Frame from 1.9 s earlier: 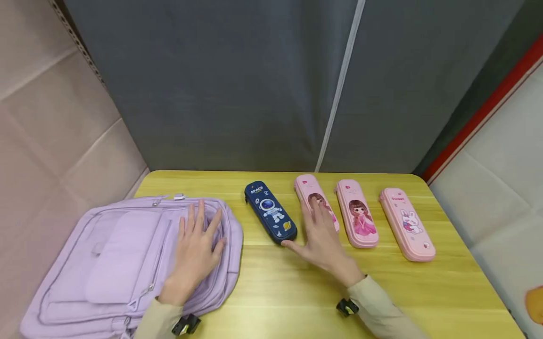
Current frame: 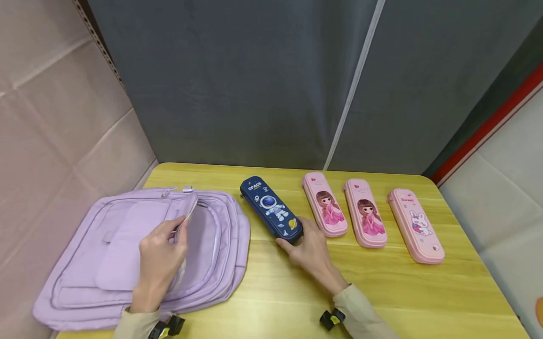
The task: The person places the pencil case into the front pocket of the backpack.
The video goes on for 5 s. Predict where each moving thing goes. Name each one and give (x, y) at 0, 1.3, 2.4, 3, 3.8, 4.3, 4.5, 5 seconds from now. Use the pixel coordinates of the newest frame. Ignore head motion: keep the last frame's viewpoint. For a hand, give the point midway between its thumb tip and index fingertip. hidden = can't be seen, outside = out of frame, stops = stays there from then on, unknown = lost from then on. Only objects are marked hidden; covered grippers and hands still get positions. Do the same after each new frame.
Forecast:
navy astronaut pencil case: (271, 209) (209, 249) (172, 258) (171, 261) (178, 261) stops
left hand: (182, 221) (161, 213) (151, 211) (151, 211) (154, 212) (157, 212) stops
right hand: (286, 231) (235, 255) (200, 258) (192, 260) (222, 239) (271, 217) (290, 210) (326, 211)

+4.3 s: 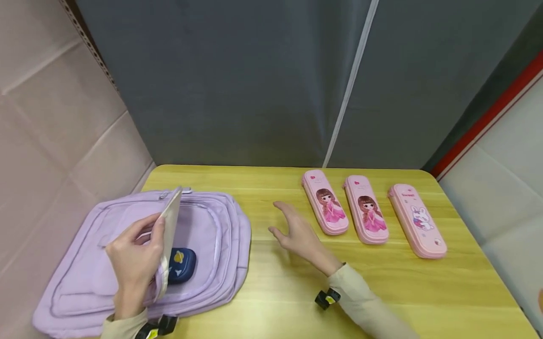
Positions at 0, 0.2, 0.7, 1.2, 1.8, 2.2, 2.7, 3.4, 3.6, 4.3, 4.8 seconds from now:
pink princess pencil case: (326, 202) (326, 202) (326, 202) (324, 201) (324, 200) (310, 197) (286, 196) (252, 207) (242, 215) (211, 237) (196, 232)
right hand: (272, 217) (290, 210) (326, 209) (333, 218) (335, 220) (324, 217) (303, 217) (273, 227) (264, 233) (238, 243) (223, 233)

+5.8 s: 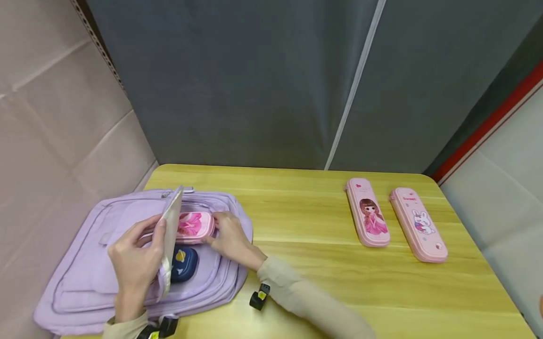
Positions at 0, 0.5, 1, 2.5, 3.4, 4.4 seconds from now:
right hand: (204, 228) (202, 229) (210, 228) (292, 205) (358, 210) (377, 231)

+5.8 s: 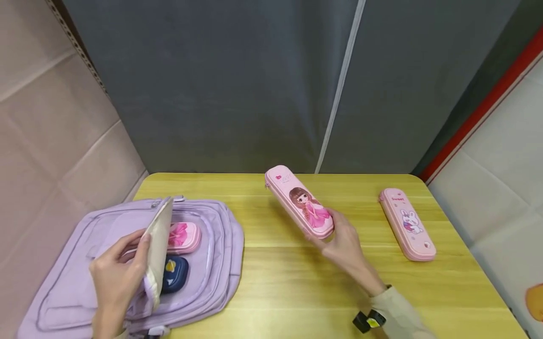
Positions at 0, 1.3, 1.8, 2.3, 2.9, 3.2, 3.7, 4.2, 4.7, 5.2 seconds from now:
pink princess pencil case: (300, 202) (217, 246) (207, 257) (200, 256) (181, 261) (173, 261) (170, 257) (166, 261) (168, 260) (177, 261)
left hand: (142, 233) (136, 234) (126, 229) (127, 225) (132, 224) (133, 224) (136, 224) (141, 224) (142, 226) (152, 227)
right hand: (316, 224) (244, 260) (237, 264) (234, 257) (217, 259) (208, 260) (197, 259) (186, 258) (190, 259) (240, 234)

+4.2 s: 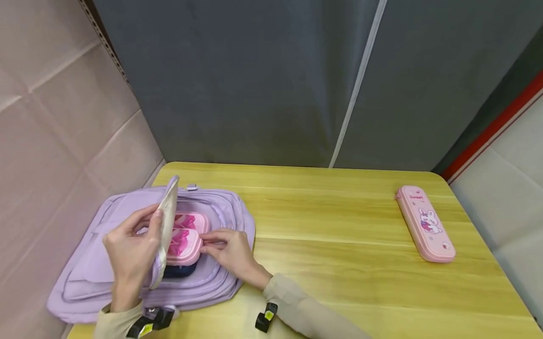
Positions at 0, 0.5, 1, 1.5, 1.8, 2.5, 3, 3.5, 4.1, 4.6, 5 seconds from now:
pink bunny pencil case: (426, 223) (426, 223) (426, 223) (426, 223) (426, 223) (426, 223) (425, 221) (425, 221) (428, 217) (403, 201) (375, 192)
left hand: (155, 210) (157, 212) (165, 213) (174, 217) (176, 219) (179, 221) (179, 222) (178, 222) (175, 220) (169, 219) (169, 219)
right hand: (197, 246) (201, 246) (250, 225) (298, 213) (326, 211) (390, 215) (430, 229) (440, 245) (444, 244) (423, 228) (396, 217)

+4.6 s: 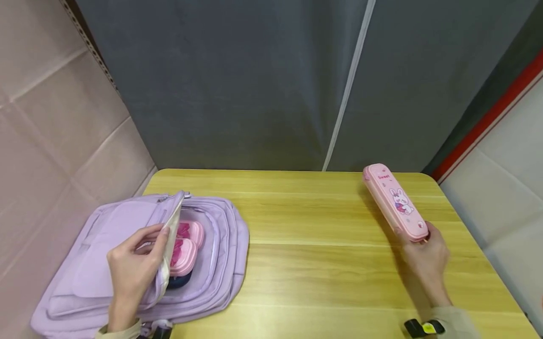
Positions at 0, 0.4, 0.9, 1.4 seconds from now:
pink bunny pencil case: (396, 202) (369, 194) (332, 188) (294, 196)
right hand: (416, 229) (390, 219) (354, 208) (320, 213)

